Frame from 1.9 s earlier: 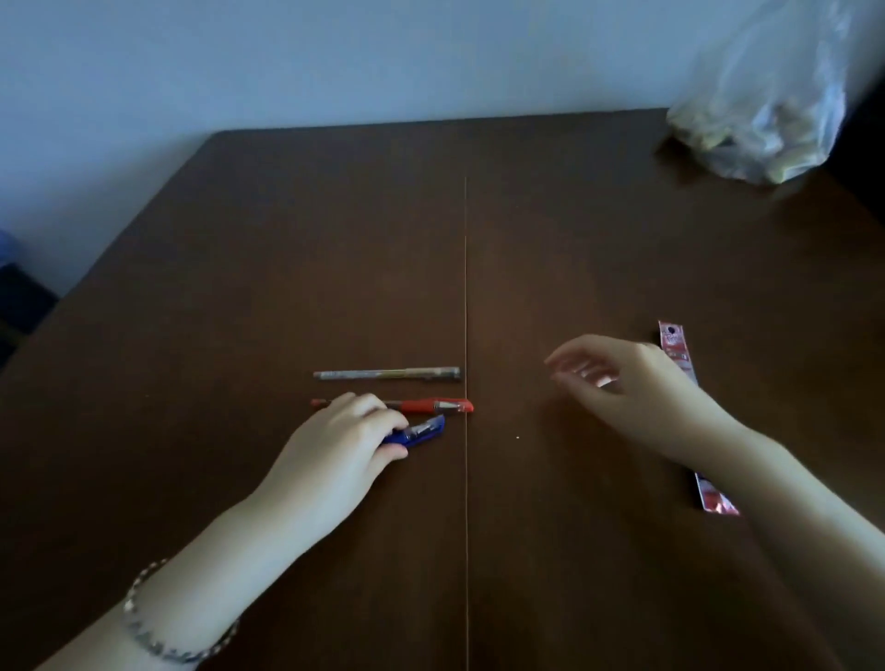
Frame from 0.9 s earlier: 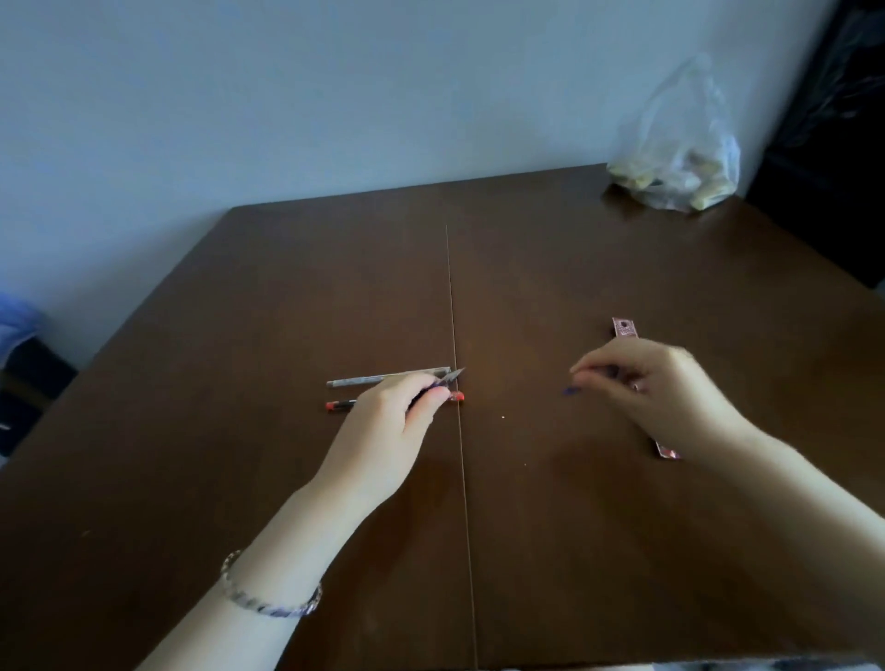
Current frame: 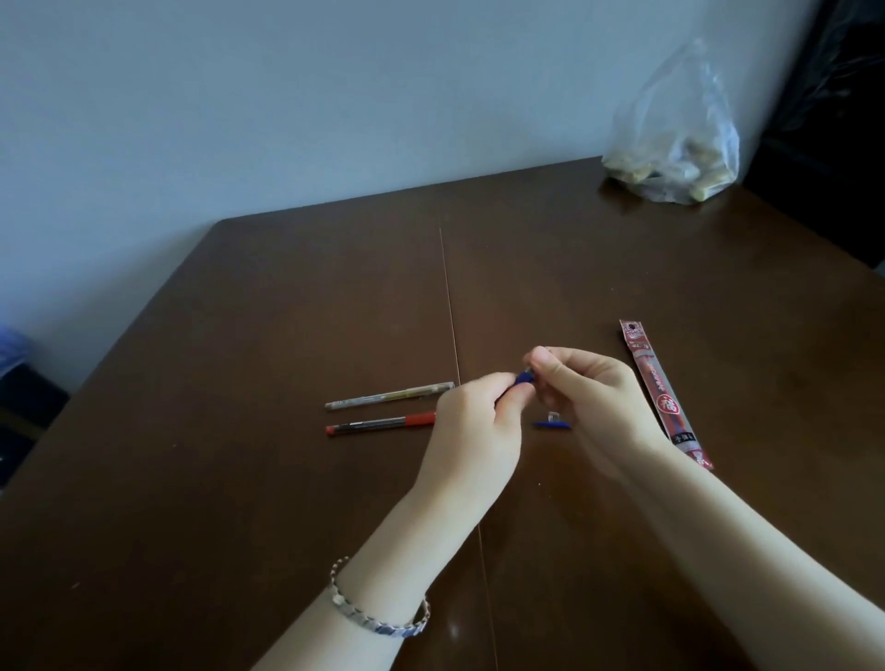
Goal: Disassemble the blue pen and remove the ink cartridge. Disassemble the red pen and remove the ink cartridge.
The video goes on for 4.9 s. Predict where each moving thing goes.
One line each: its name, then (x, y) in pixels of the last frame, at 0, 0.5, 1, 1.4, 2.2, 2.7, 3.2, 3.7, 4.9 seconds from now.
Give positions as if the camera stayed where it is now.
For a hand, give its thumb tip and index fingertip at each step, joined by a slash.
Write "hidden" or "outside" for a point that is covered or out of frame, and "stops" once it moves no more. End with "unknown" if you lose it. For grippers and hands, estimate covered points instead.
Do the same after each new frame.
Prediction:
blue pen barrel: (514, 383) (561, 374) (540, 379) (528, 397) (428, 453) (373, 468) stops
red pen barrel: (394, 422) (394, 422) (394, 422) (394, 422) (394, 422) (389, 420) (432, 419) (471, 436) (490, 400)
red pen cap: (454, 414) (454, 414) (454, 414) (454, 414) (454, 414) (450, 415) (508, 410) hidden hidden
metal pen tip cone: hidden hidden hidden (553, 380) (600, 408) hidden hidden hidden hidden
left hand: (526, 376)/(532, 375) (543, 385)/(561, 416) (535, 387)/(552, 401) (534, 395)/(548, 390) (475, 432)/(479, 413) (437, 406)/(440, 381) (477, 434)/(491, 400) (498, 441)/(475, 447) (522, 391)/(516, 390)
right hand: (535, 351)/(515, 369) (553, 358)/(534, 383) (537, 370)/(521, 383) (534, 376)/(521, 381) (598, 410)/(589, 401) (602, 420)/(584, 394) (512, 386)/(504, 407) (504, 429)/(487, 425) (505, 368)/(508, 397)

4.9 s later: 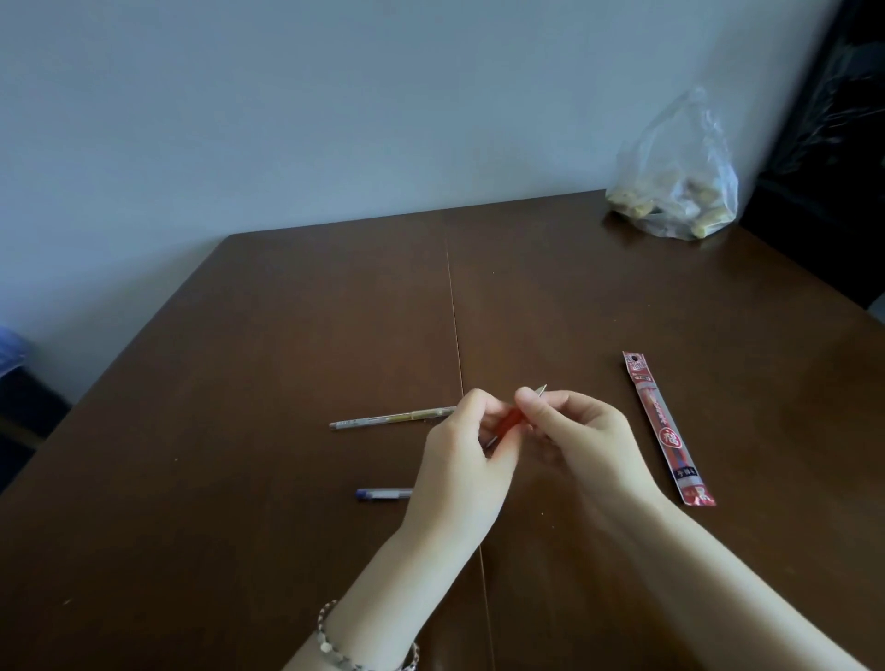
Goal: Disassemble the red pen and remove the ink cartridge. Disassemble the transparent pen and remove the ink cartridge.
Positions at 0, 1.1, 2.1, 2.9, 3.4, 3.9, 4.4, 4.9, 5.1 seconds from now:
red pen barrel: (501, 429) (513, 424) (515, 447) (486, 464) (450, 448) (411, 471) stops
transparent pen barrel: (396, 418) (396, 418) (396, 418) (396, 418) (396, 418) (395, 418) (498, 416) (428, 421) (451, 425)
transparent pen cap: (438, 412) (438, 412) (438, 412) (438, 412) (438, 412) (441, 412) (549, 404) (599, 362) (544, 389)
metal pen tip cone: (539, 392) (543, 402) (541, 429) (606, 389) (596, 416) stops
shiny silver pen tip cone: hidden hidden hidden hidden hidden hidden hidden (460, 396) (485, 400)
left hand: (530, 420)/(525, 419) (528, 424)/(528, 427) (521, 445)/(530, 457) (498, 454)/(508, 455) (467, 439)/(471, 419) (429, 405)/(430, 388) (515, 429)/(514, 406) (435, 416)/(439, 409) (457, 416)/(460, 404)
right hand: (515, 397)/(517, 425) (532, 412)/(518, 425) (541, 420)/(534, 414) (600, 395)/(595, 390) (602, 422)/(580, 406) (587, 414)/(573, 407) (512, 413)/(506, 415) (580, 362)/(585, 355) (531, 386)/(536, 382)

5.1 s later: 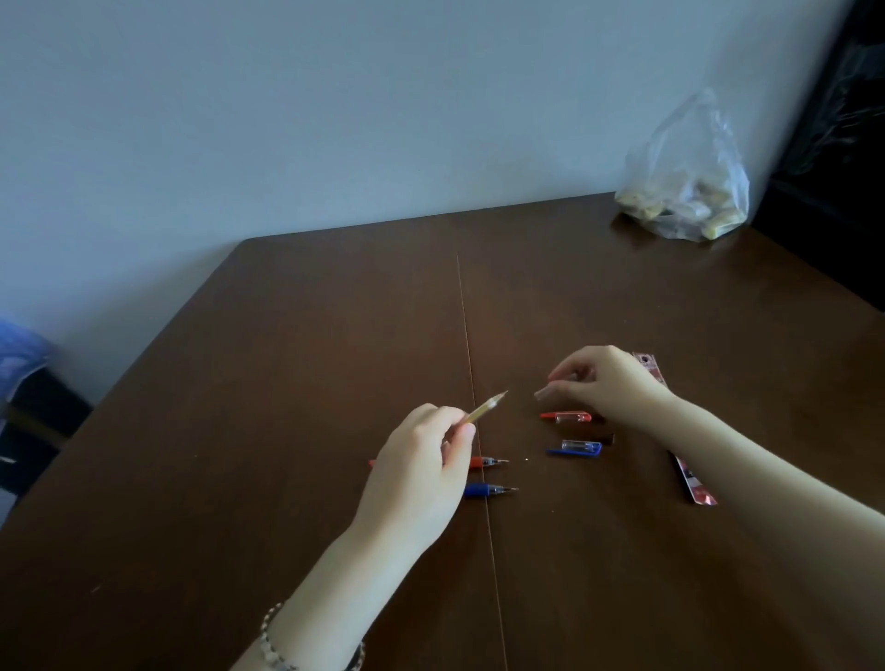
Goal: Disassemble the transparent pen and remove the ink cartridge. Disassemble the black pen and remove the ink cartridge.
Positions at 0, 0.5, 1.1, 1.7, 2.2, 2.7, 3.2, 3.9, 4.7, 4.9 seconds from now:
transparent pen barrel: (463, 422) (516, 447) (534, 481) (527, 480) (530, 476) (534, 475) (515, 477) (491, 457) (392, 436) (401, 425)
shiny silver pen tip cone: (496, 398) hidden hidden hidden hidden hidden (596, 396) (607, 400) stops
left hand: (469, 414)/(472, 402) (529, 443)/(545, 446) (566, 438)/(575, 477) (547, 445)/(558, 488) (545, 454)/(553, 493) (547, 457)/(554, 497) (533, 463)/(545, 494) (508, 445)/(516, 476) (425, 417)/(430, 393) (431, 409)/(445, 390)
right hand: (542, 386)/(547, 382) (544, 416)/(538, 436) (578, 406)/(550, 425) (549, 421)/(549, 444) (547, 435)/(536, 444) (554, 441)/(540, 445) (595, 402)/(582, 393) (625, 386)/(606, 368) (576, 349)/(566, 346) (573, 355)/(559, 353)

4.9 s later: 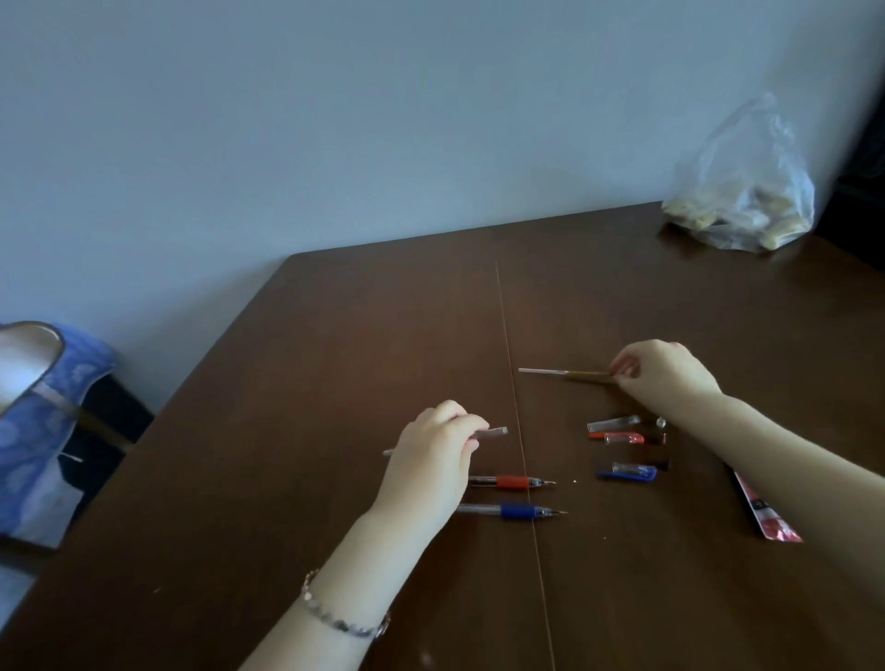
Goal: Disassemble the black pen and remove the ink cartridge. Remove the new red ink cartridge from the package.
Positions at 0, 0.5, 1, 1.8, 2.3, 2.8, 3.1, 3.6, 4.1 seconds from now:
blue pen barrel: (484, 509) (484, 509) (484, 509) (484, 509) (510, 510) (475, 509) (460, 497) stops
red pen barrel: (487, 481) (519, 482) (514, 475) (461, 469) (474, 472) stops
transparent pen barrel: (445, 441) (471, 438) stops
half-empty dark ink cartridge: hidden hidden hidden hidden hidden (556, 504) (625, 386) (591, 402) (591, 402)
red refill package: (754, 498) (754, 498) (754, 498) (754, 498) (754, 498) (754, 498) (754, 498) (743, 462) (731, 438)
left hand: (476, 426)/(490, 407) (520, 462)/(526, 440) (538, 492)/(543, 460) (486, 458)/(492, 433) (528, 505)/(527, 476) (521, 521)/(524, 498) (492, 491)/(491, 468) (505, 487)/(504, 462) (526, 495)/(530, 452)
right hand: (621, 372)/(606, 371) (645, 433)/(619, 421) (562, 479)/(543, 465) (620, 382)/(618, 376) (618, 494)/(597, 476) (587, 520)/(566, 508) (691, 386)/(678, 380) (688, 401)/(708, 381) (704, 416)/(694, 404)

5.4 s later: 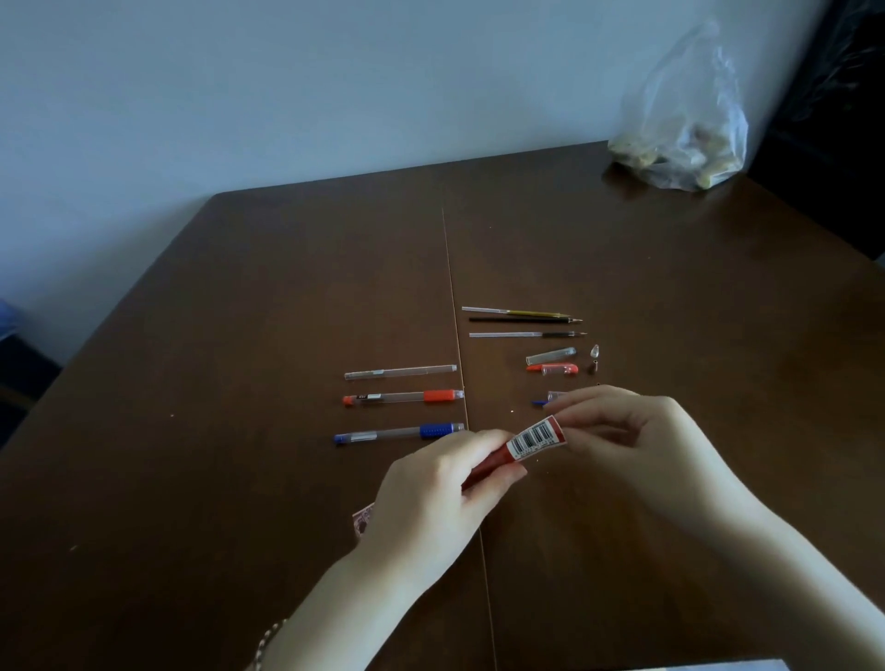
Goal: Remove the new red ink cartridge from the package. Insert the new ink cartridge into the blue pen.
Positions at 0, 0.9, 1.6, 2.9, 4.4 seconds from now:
red pen barrel: (402, 397) (402, 397) (421, 395) (462, 443) (397, 411)
red refill package: (470, 477) (462, 482) (465, 495) stops
red ink cartridge: hidden (623, 380) (577, 407) (572, 423) hidden
left hand: (530, 474)/(524, 423) (517, 473)/(516, 435) (431, 384)/(429, 369) (487, 453)/(493, 425) (473, 428)/(473, 394)
right hand: (553, 431)/(539, 426) (609, 389)/(589, 388) (592, 428)/(579, 417) (563, 439)/(567, 359) (555, 469)/(543, 449)

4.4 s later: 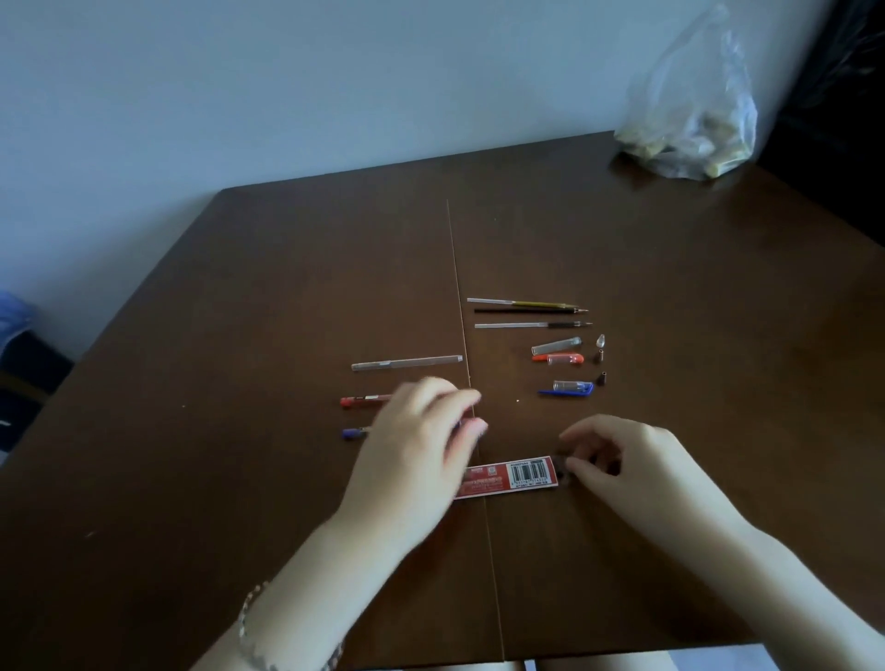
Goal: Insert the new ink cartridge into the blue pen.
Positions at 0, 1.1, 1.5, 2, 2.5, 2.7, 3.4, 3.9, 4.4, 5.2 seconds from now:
blue pen barrel: (355, 433) (355, 433) (355, 433) (355, 433) (355, 433) (363, 437) (391, 451) (369, 445) (437, 420) (457, 448)
red refill package: (477, 480) (448, 480) (443, 481) (446, 494) (414, 490) (417, 473) (385, 485) (416, 470) (343, 519) (343, 519)
blue ink cartridge: hidden hidden hidden hidden (579, 418) (587, 411) (585, 397) (546, 418) (568, 372) (524, 428)
red ink cartridge with dark tip: hidden hidden hidden hidden (562, 431) (574, 429) (520, 440) (520, 440) (520, 440) hidden
left hand: (479, 416)/(478, 383) (516, 473)/(513, 427) (516, 473)/(510, 430) (517, 481)/(519, 437) (482, 487)/(477, 441) (487, 478)/(479, 428) (425, 458)/(394, 422) (426, 429)/(419, 405) (461, 417)/(461, 395) (525, 437)/(527, 412)
right hand: (560, 458)/(548, 438) (556, 455)/(534, 443) (531, 474)/(521, 461) (535, 459)/(520, 444) (629, 389)/(630, 394) (646, 374)/(641, 376) (663, 362)/(657, 358) (610, 375)/(606, 375) (661, 349)/(659, 352) (540, 441)/(525, 425)

